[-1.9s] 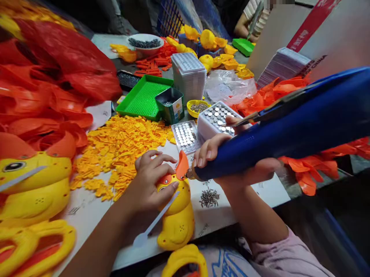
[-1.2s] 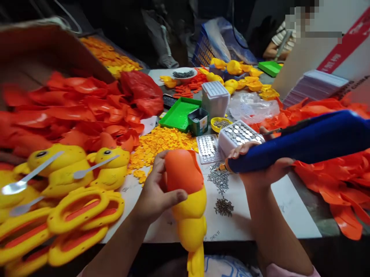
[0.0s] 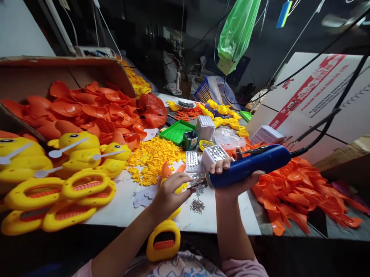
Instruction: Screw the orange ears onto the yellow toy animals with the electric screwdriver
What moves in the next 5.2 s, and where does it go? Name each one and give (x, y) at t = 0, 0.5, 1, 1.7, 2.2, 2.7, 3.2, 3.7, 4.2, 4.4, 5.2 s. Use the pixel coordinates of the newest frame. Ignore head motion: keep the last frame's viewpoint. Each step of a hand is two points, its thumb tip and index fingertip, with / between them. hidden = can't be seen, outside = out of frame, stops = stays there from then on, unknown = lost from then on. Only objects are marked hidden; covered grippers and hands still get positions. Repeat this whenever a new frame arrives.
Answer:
blue electric screwdriver: (249, 166) (244, 179) (247, 181) (236, 168) (233, 160) (233, 151) (230, 153) (224, 154) (221, 152) (222, 152) (227, 152)
left hand: (194, 188)/(195, 185) (190, 198)/(190, 202) (187, 199)/(185, 206) (185, 189)/(184, 195) (186, 181)/(185, 184) (181, 157)/(179, 152) (181, 166)/(180, 164) (184, 166)/(181, 169) (184, 166)/(182, 169) (184, 166)/(182, 169) (182, 172)/(183, 174)
right hand: (268, 170)/(237, 153) (264, 182)/(231, 171) (262, 188)/(227, 181) (244, 174)/(222, 165) (233, 166)/(217, 160) (228, 158)/(218, 150) (230, 161)/(217, 151) (225, 160)/(208, 157) (221, 158)/(208, 155) (219, 157)/(208, 151) (226, 158)/(217, 146)

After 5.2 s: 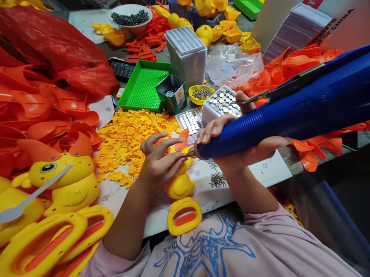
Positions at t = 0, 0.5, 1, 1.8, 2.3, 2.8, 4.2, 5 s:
blue electric screwdriver: (286, 112) (286, 108) (291, 111) (271, 87) (297, 93) (261, 104) (251, 108) (281, 109)
yellow toy duck with orange beak and loop handle: (180, 183) (180, 180) (182, 185) (185, 186) (182, 185) hidden (187, 194) (188, 195)
left hand: (181, 157)/(184, 159) (182, 161)/(173, 135) (185, 159)/(173, 152) (187, 159)/(175, 150) (183, 157)/(169, 142) unknown
right hand: (294, 137)/(237, 101) (289, 133)/(231, 125) (274, 137)/(234, 127) (230, 128)/(202, 128) (265, 124)/(220, 120) (236, 140)/(217, 119) (236, 130)/(219, 126) (271, 130)/(239, 124)

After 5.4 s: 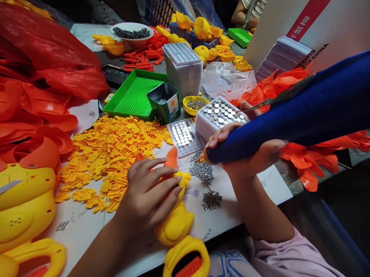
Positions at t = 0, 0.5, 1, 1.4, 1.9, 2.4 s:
blue electric screwdriver: (295, 117) (293, 153) (298, 145) (307, 143) (292, 149) (278, 157)
yellow toy duck with orange beak and loop handle: (175, 219) (174, 222) (173, 222) (172, 216) (178, 226) (177, 226)
left hand: (173, 188)/(178, 183) (178, 185)/(180, 182) (177, 182)/(178, 180) (155, 157)/(148, 146) (164, 163)/(160, 148) (163, 164)/(159, 148)
right hand: (286, 141)/(239, 129) (357, 182)/(280, 149) (338, 173)/(260, 147) (356, 170)/(256, 154) (340, 181)/(245, 155) (353, 206)/(258, 160)

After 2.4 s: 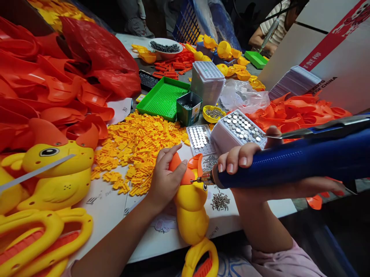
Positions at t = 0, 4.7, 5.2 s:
blue electric screwdriver: (298, 158) (337, 184) (300, 167)
right hand: (349, 195)/(284, 157) (365, 203)/(296, 178) (285, 184)/(255, 162)

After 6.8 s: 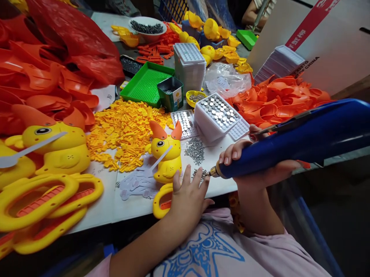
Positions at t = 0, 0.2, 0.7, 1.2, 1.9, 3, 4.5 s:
blue electric screwdriver: (295, 142) (295, 140) (300, 140) (289, 129) (267, 98) (234, 114) (246, 112)
left hand: (211, 199)/(208, 178) (212, 198)/(208, 176) (205, 184)/(203, 175) (195, 178)/(195, 183) (171, 138)/(167, 127) (172, 146)/(169, 140) unknown
right hand: (301, 163)/(254, 139) (303, 161)/(254, 142) (320, 159)/(259, 140) (305, 159)/(240, 124) (258, 119)/(219, 107) (244, 132)/(213, 105) (239, 135)/(211, 126)

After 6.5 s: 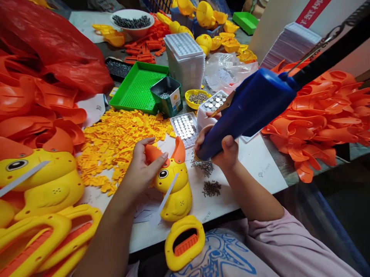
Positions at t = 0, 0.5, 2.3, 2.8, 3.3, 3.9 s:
blue electric screwdriver: (246, 114) (260, 109) (267, 105) (253, 119) (241, 120) (240, 119)
right hand: (224, 137)/(207, 133) (236, 136)/(215, 131) (234, 132)/(220, 134) (225, 137)/(215, 135) (217, 137)/(209, 138) (217, 140)/(208, 138)

